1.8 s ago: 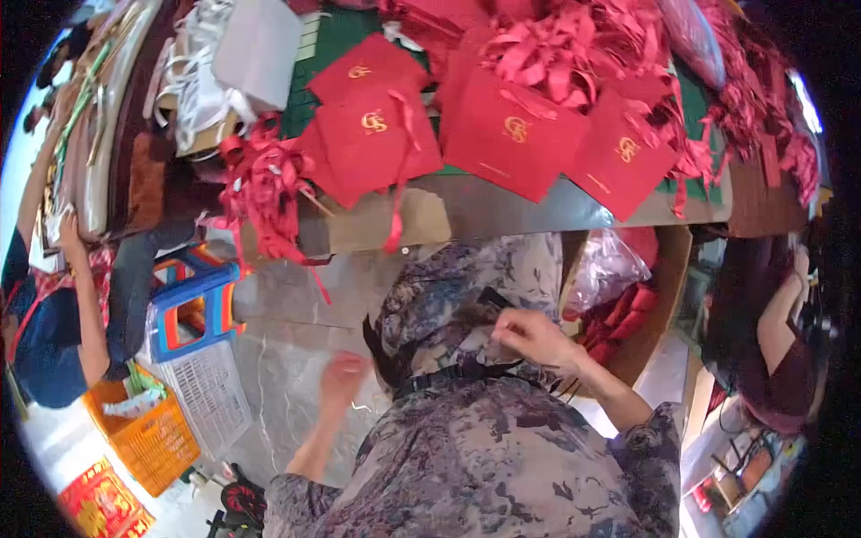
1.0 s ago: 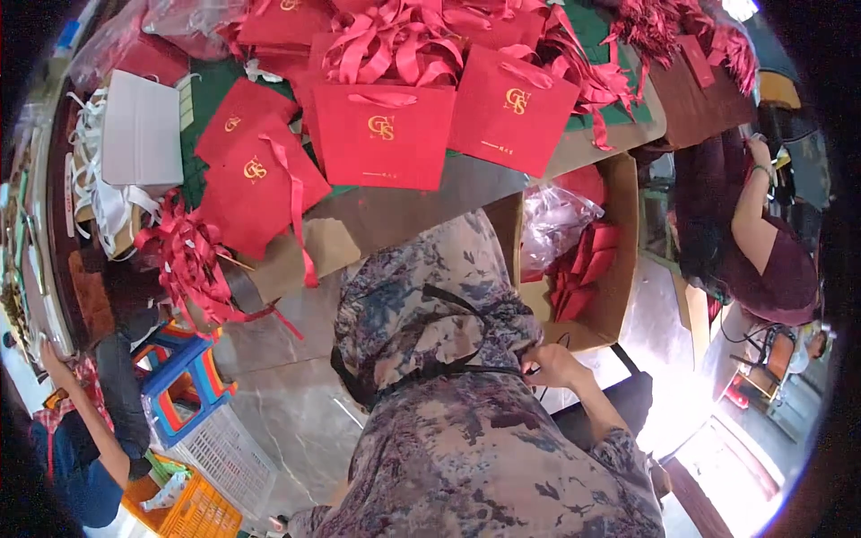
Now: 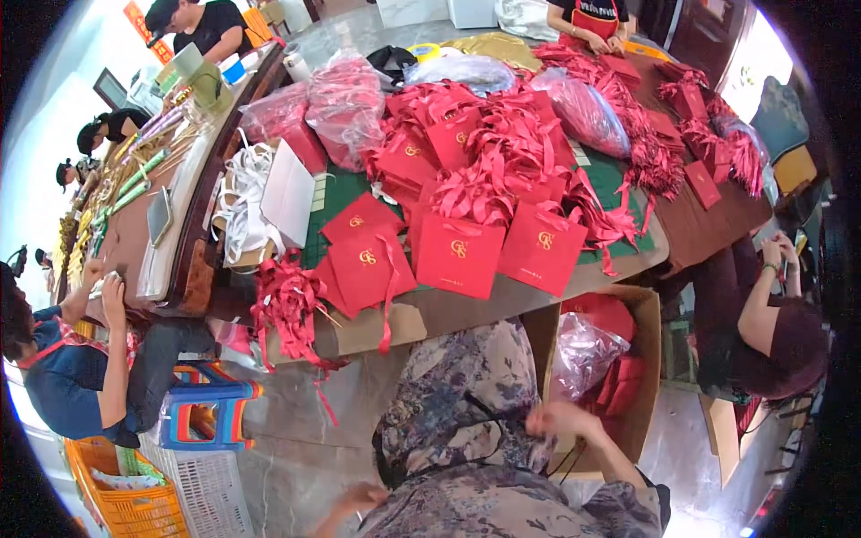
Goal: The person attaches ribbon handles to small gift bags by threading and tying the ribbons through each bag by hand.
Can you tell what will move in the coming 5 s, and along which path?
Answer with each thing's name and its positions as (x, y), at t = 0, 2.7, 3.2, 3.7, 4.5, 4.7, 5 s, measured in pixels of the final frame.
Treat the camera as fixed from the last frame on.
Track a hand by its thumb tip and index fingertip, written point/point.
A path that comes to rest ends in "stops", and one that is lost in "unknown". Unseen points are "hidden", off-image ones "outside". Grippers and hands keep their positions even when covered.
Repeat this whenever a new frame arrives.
stack of wide red gift bags: (459, 256) (459, 256) (459, 256) (459, 256) (451, 258) (472, 236) (460, 249)

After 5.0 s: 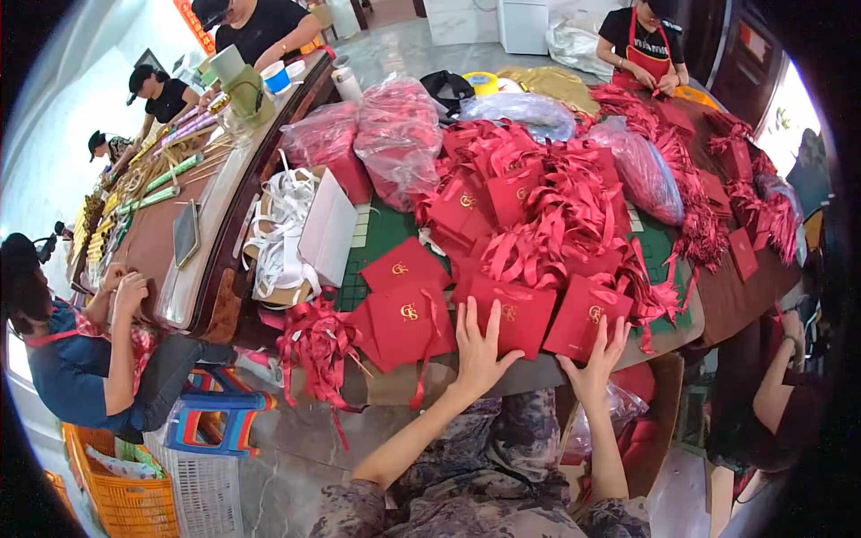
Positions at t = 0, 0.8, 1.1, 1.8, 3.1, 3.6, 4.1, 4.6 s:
red gift bag with gold logo: (412, 323) (417, 331) (413, 322) (413, 322) (443, 371) (484, 405) stops
red ribbon handle: (429, 346) (429, 346) hidden hidden (459, 358) (507, 402) (506, 408) (521, 359)
left hand: (522, 349)/(496, 301) (416, 299)/(398, 270) (411, 282)/(407, 254) (522, 363)/(538, 338) (443, 344)/(438, 334) (497, 405)/(496, 403) (497, 407)/(500, 407) (494, 385)/(494, 376)
right hand: (562, 357)/(606, 316) (499, 379)/(502, 361) (456, 376)/(458, 361) (450, 396)/(458, 383) (491, 377)/(494, 357) (518, 405)/(519, 398) (515, 408)/(514, 400) (554, 348)/(554, 342)

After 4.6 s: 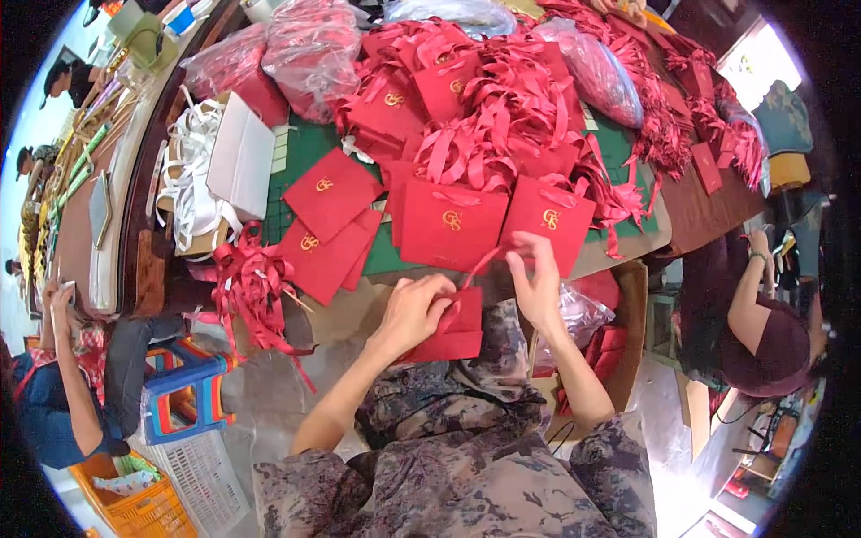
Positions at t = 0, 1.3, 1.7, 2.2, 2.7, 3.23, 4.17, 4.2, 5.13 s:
red gift bag with gold logo: (444, 327) (447, 316) (452, 316) (463, 308) (455, 321) (463, 325) (459, 342) (459, 342) (463, 326)
red ribbon handle: (475, 270) (465, 262) (466, 263) (472, 263) (456, 315) (456, 308) (451, 328) (451, 328) (463, 285)
left hand: (448, 302)/(446, 293) (421, 297)/(421, 278) (419, 297)/(416, 287) (425, 296)/(429, 290) (440, 301)/(444, 294) (432, 311)/(437, 307) (433, 292)/(426, 290) (433, 292)/(426, 291) (453, 313)/(435, 277)
right hand: (510, 255)/(510, 248) (448, 296)/(451, 290) (432, 304)/(441, 301) (433, 299)/(445, 301) (463, 294)/(466, 284) (449, 298)/(450, 294) (447, 291)/(450, 283) (448, 290)/(451, 283) (473, 264)/(468, 263)

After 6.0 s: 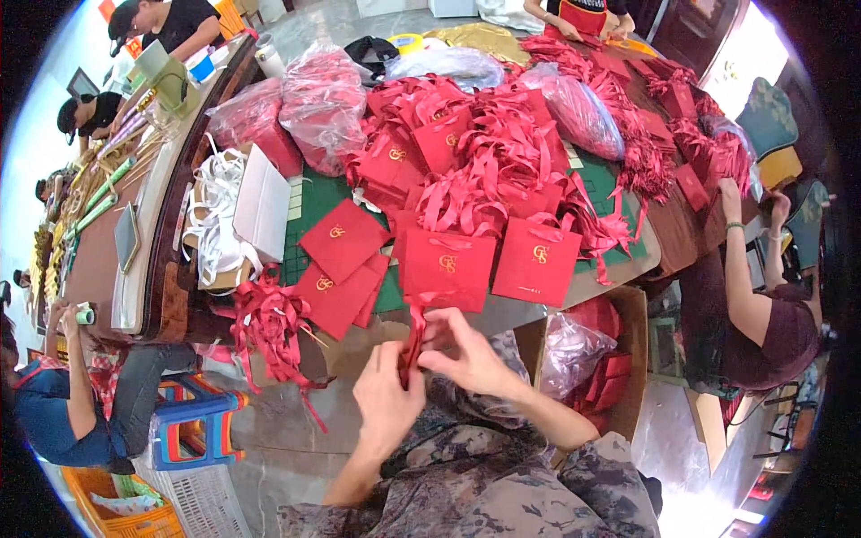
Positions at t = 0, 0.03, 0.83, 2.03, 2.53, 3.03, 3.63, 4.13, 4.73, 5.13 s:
red gift bag with gold logo: (410, 358) (410, 359) (453, 357) (448, 362) (455, 359) (458, 359) (469, 361) (474, 368) (459, 358) (451, 362)
red ribbon handle: (418, 309) (415, 310) (428, 316) (419, 311) (425, 314) (423, 315) (432, 317) stops
red ribbon handle: hidden hidden hidden (465, 345) (462, 338) (465, 341) (482, 343) (489, 361) (494, 369) (488, 376)
left hand: (412, 363)/(400, 345) (417, 366)/(403, 346) (450, 351)/(447, 331) (443, 341)/(438, 332) (451, 345)/(451, 339) (454, 344)/(451, 338) (469, 347)/(460, 343) (477, 360)/(476, 359) (451, 356)/(452, 341) (429, 359)/(424, 341)
right hand: (431, 347)/(437, 320) (421, 350)/(426, 322) (580, 288)/(591, 281) (466, 349)/(468, 338) (464, 344)/(472, 345) (466, 347)/(473, 342) (490, 337)/(487, 329) (482, 348)/(481, 346) (545, 309)/(540, 311) (518, 347)/(521, 349)

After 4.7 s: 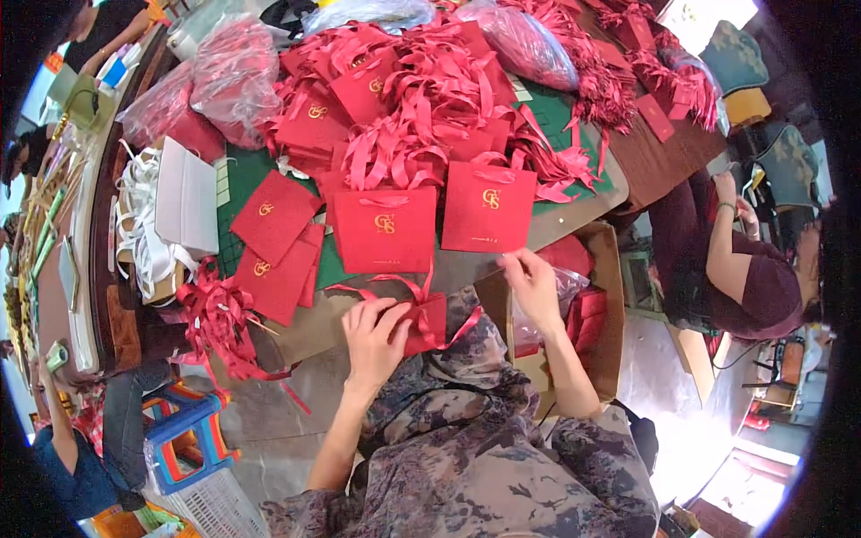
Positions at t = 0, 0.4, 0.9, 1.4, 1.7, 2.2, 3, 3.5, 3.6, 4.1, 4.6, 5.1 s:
red gift bag with gold logo: (417, 324) (410, 330) (408, 328) (408, 325) (408, 325) (412, 332) (421, 334) (425, 335) (425, 334) (428, 332) (424, 322) (438, 341)
red ribbon handle: (383, 281) (383, 282) (380, 282) (381, 281) (378, 280) (386, 281) (398, 283) (409, 286) (411, 282) (412, 283) (416, 279) (431, 259)
red ribbon handle: (457, 331) (455, 335) (428, 289) (427, 286) (428, 281) (413, 324) (438, 286) (440, 295) (437, 292) (428, 293) (446, 306) (454, 264)
left hand: (408, 323)/(407, 307) (386, 329)/(376, 312) (382, 324)/(381, 313) (377, 324)/(382, 318) (379, 320)/(380, 317) (395, 326)/(397, 320) (405, 310)/(394, 297) (418, 294)/(400, 284) (418, 291)/(405, 285) (421, 296)/(415, 287) (396, 322)/(383, 308) (403, 333)/(391, 319)
right hand: (506, 258)/(501, 261) (483, 300)/(486, 301) (399, 326)/(401, 319) (392, 323)/(397, 320) (394, 313)/(397, 314) (405, 309)/(412, 302) (445, 254)/(448, 252) (447, 282)/(454, 276) (444, 285)/(444, 280) (427, 285)/(421, 280) (436, 259)/(432, 258) (442, 226)/(440, 225)

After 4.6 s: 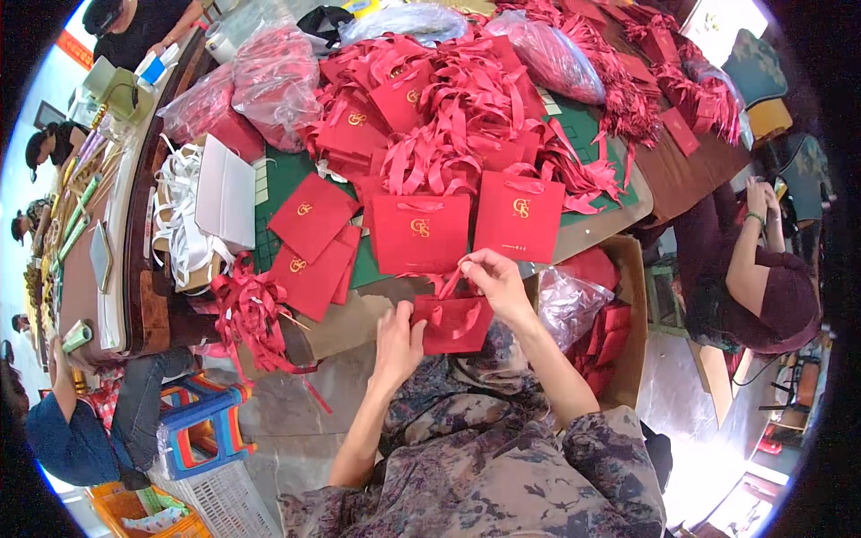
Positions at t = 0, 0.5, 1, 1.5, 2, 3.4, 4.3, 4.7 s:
red gift bag with gold logo: (451, 324) (463, 342) (405, 184) (397, 122) (405, 125) stops
red gift bag with gold logo: (308, 273) (308, 273) (308, 273) (308, 273) (321, 276) (424, 333) (449, 334) (451, 345)
red ribbon handle: (445, 282) (460, 264) hidden hidden hidden hidden hidden hidden
red ribbon handle: (472, 309) (482, 269) hidden hidden hidden hidden hidden hidden
left hand: (423, 324)/(412, 310) (429, 335)/(419, 321) (361, 189)/(355, 174) (365, 128)/(348, 109) (326, 271)/(286, 251) (416, 309)/(418, 296) (445, 317)/(441, 302) (444, 314)/(440, 296)
right hand: (464, 264)/(461, 263) (472, 233)/(469, 232) (505, 268)/(501, 264) (480, 292)/(476, 288) (425, 297)/(418, 265) (534, 256)/(539, 245) (493, 283)/(489, 288) (467, 306)/(467, 306)

